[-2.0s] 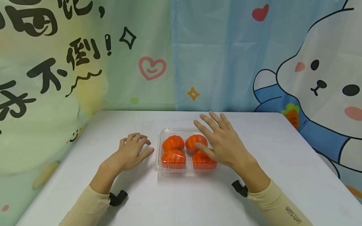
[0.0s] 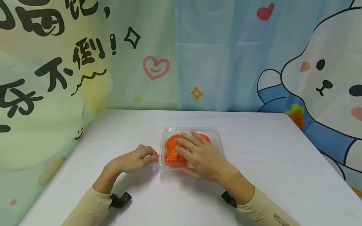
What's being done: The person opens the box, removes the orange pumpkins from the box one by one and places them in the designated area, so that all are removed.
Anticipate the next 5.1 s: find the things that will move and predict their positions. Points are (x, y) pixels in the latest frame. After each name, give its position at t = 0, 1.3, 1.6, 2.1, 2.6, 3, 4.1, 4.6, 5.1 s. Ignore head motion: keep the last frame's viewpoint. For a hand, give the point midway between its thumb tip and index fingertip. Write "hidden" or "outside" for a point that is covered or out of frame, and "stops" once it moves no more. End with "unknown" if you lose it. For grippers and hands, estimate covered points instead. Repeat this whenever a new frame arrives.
right hand: (181, 158) (180, 165) (179, 165) (176, 163) (176, 161) (177, 160) (175, 158) (176, 156) (190, 151)

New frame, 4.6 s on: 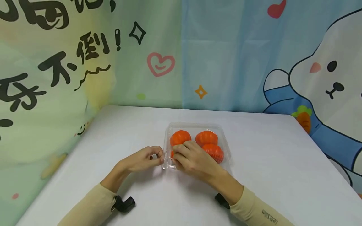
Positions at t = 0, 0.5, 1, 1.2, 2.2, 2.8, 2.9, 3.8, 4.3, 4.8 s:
right hand: (179, 156) (194, 152) (211, 153) (212, 154) (214, 150) (225, 122) (226, 117) (224, 115) (221, 122) (221, 125)

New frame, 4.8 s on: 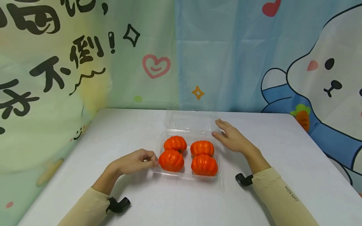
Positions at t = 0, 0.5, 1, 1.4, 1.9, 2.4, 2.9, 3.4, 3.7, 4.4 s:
small orange pumpkin: (204, 165) (204, 165) (204, 165) (204, 165) (204, 165) (204, 165) (204, 165) (204, 165) (204, 165) (209, 173)
right hand: (218, 126) (217, 128) (217, 129) (216, 133) (212, 142) (209, 153) (209, 155) (208, 157) (208, 159) (206, 163)

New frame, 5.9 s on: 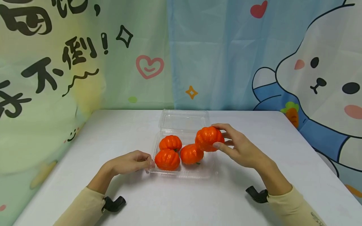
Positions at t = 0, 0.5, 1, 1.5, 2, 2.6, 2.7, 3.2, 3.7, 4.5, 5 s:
small orange pumpkin: (210, 139) (221, 135) (232, 134) (235, 131) (233, 128) (233, 128) (232, 128) (227, 126) (225, 122) stops
right hand: (216, 136) (223, 137) (233, 136) (233, 134) (232, 126) (235, 127) (234, 127) (231, 125) (229, 123) stops

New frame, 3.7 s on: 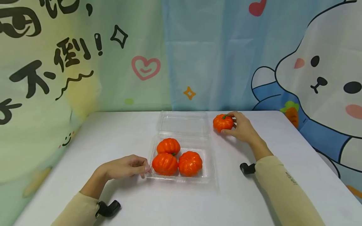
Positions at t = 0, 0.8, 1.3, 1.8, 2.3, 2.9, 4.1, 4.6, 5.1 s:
right hand: (228, 124) (227, 123) (227, 121) (228, 122) (229, 122) (229, 124) (223, 129) (219, 133) (213, 135)

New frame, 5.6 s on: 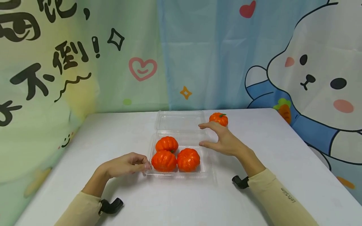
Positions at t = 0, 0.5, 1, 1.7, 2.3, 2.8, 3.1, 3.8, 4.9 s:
small orange pumpkin: (188, 160) (188, 160) (188, 160) (188, 160) (188, 160) (188, 160) (187, 160) (192, 150) (202, 138)
right hand: (204, 135) (200, 139) (198, 141) (195, 145) (194, 154) (192, 158) (191, 158) (195, 148) (200, 138)

